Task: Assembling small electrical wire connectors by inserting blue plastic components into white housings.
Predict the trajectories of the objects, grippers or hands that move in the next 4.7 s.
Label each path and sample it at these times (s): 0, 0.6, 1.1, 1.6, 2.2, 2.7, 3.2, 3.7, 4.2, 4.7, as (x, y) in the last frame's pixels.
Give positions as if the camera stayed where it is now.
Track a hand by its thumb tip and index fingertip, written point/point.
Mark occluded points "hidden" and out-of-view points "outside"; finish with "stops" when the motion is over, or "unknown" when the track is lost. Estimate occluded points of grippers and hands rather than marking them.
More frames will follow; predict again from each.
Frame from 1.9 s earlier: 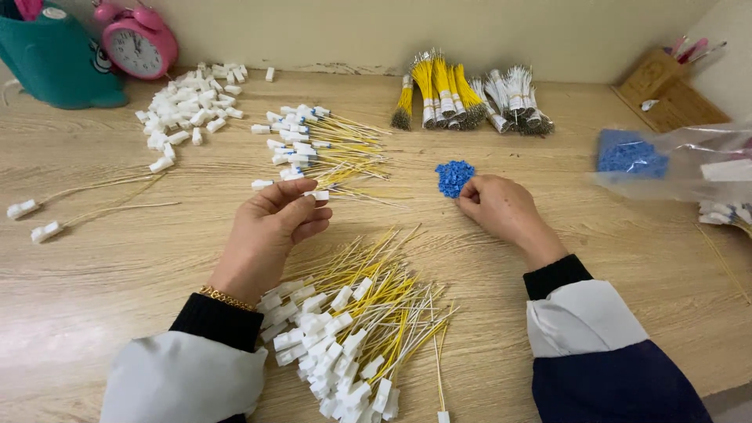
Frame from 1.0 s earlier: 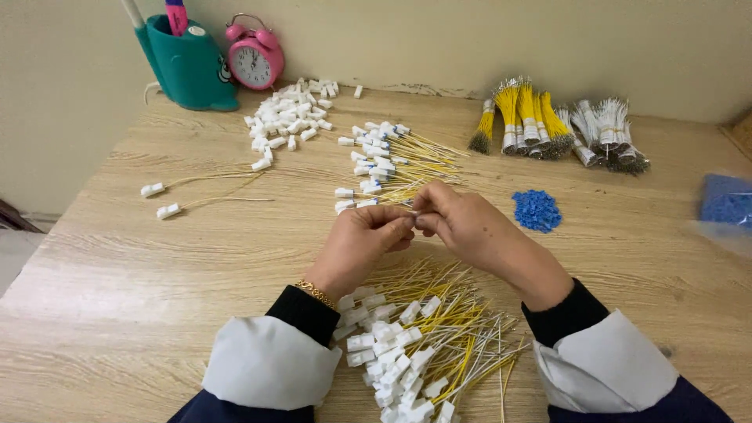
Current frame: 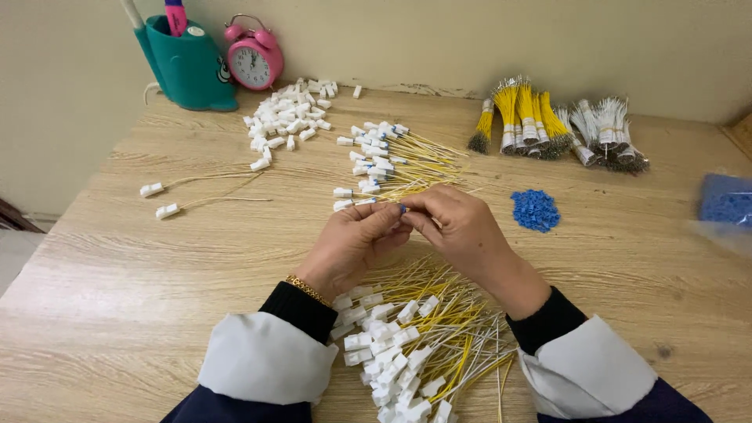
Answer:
white connector with wires: (398, 211) (404, 208) (405, 210) (407, 217) (411, 223) (365, 204) (404, 209) hidden hidden hidden
white connector with wires: (501, 402) (501, 402) (501, 402) (501, 402) (501, 402) (501, 402) outside (462, 210) (393, 203) (403, 204)
small blue plastic insert: (404, 209) (412, 208) (414, 210) (416, 217) (390, 209) (373, 203) (410, 209) hidden hidden hidden
left hand: (399, 209)/(401, 212) (395, 213)/(397, 199) (393, 211)/(399, 201) (398, 218)/(403, 209) (403, 223)/(406, 215) (365, 204)/(359, 188) (384, 211)/(388, 198) (391, 198)/(407, 202) (386, 193)/(400, 190) (384, 206)/(393, 191)
right hand: (404, 211)/(398, 206) (417, 211)/(411, 204) (414, 212)/(412, 207) (416, 215)/(409, 212) (412, 223)/(414, 224) (452, 289)/(449, 283) outside (466, 227)/(466, 224) (423, 222)/(420, 215) (515, 216)/(508, 209)

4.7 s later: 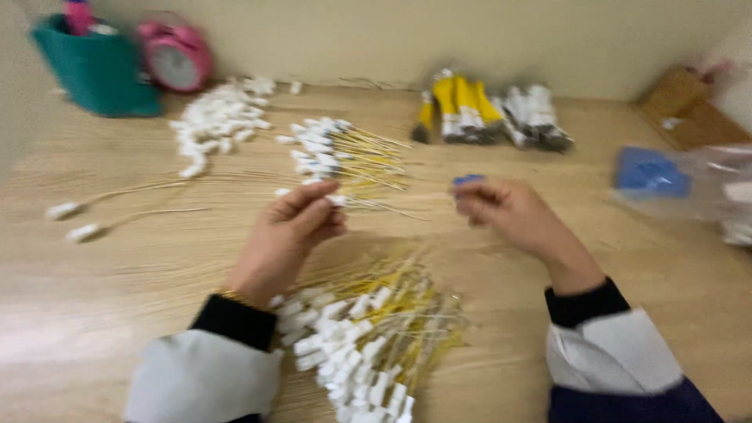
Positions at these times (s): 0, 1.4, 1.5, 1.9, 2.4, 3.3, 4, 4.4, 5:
white connector with wires: (337, 201) (338, 206) (339, 206) (339, 208) (338, 212) (360, 223) (357, 217) (360, 227) (356, 216)
small blue plastic insert: hidden hidden hidden (393, 206) (381, 207) (369, 222) (363, 213) (366, 225) (369, 214)
left hand: (329, 205)/(338, 188) (334, 210)/(334, 196) (334, 212)/(336, 196) (336, 213)/(339, 199) (334, 216)/(337, 201) (365, 222)/(364, 212) (363, 220)/(358, 211) (369, 231)/(361, 220) (348, 215)/(354, 202)
right hand: (459, 202)/(452, 196) (486, 212)/(485, 204) (474, 208)/(472, 207) (402, 203)/(390, 194) (390, 205)/(378, 199) (373, 218)/(366, 212) (368, 213)/(355, 209) (372, 228)/(362, 223) (370, 216)/(361, 207)

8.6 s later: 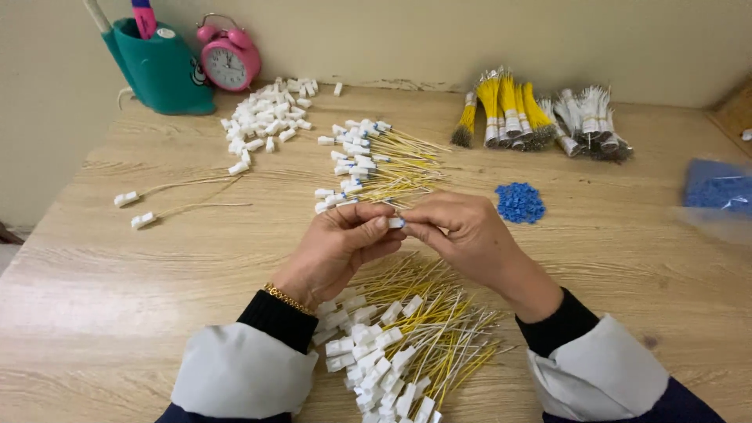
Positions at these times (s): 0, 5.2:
left hand: (387, 220)/(393, 212) outside/(582, 322)
right hand: (404, 222)/(397, 224) (521, 331)/(509, 267)

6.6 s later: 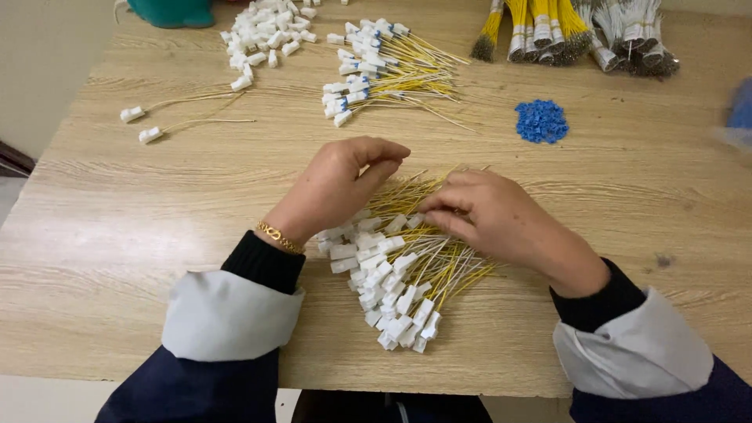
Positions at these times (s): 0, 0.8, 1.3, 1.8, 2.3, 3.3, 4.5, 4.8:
white connector with wires: (415, 220) (417, 177) (334, 131) (369, 141) (368, 144) (381, 153) (391, 151) (392, 152)
small blue plastic insert: hidden hidden hidden hidden hidden (452, 137) (402, 151) (404, 151)
left hand: (394, 164)/(408, 154) (408, 179)/(417, 170) (321, 133)/(330, 122) (358, 147)/(366, 133) (358, 149)/(364, 134) (371, 156)/(378, 141) (382, 153)/(390, 142) (382, 153)/(390, 141)
right hand: (425, 217)/(423, 211) (423, 183)/(420, 179) (522, 148)/(511, 136) (540, 151)/(537, 141) (540, 149)/(533, 141) (462, 139)/(447, 124) (402, 155)/(396, 143) (402, 155)/(399, 144)

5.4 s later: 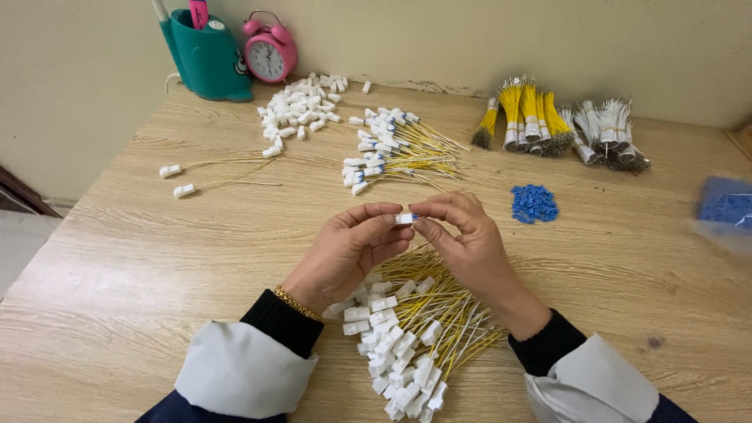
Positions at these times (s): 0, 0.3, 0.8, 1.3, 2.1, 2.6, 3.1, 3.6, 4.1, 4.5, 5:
white connector with wires: (404, 219) (404, 220) (406, 221) (407, 224) (406, 226) (409, 231) (407, 221) (368, 197) (351, 216) stops
small blue plastic insert: (415, 217) (414, 219) (416, 220) (417, 223) (417, 225) (419, 230) (416, 220) (377, 197) (367, 206) (358, 214) (358, 214)
left hand: (395, 218)/(401, 208) (395, 219)/(402, 210) (394, 221)/(403, 211) (394, 222)/(404, 212) (396, 226)/(404, 216) (400, 233)/(407, 224) (400, 222)/(406, 213) (364, 208)/(367, 189) (351, 208)/(356, 191) (355, 255)/(349, 250) (352, 233)/(355, 226)
right hand: (413, 220)/(411, 209) (414, 222)/(412, 213) (416, 223)/(417, 207) (420, 223)/(421, 207) (419, 228)/(419, 216) (421, 226)/(419, 218) (417, 221)/(415, 207) (422, 242)/(418, 239) (396, 256)/(398, 250) (457, 215)/(453, 209) (532, 223)/(532, 215)

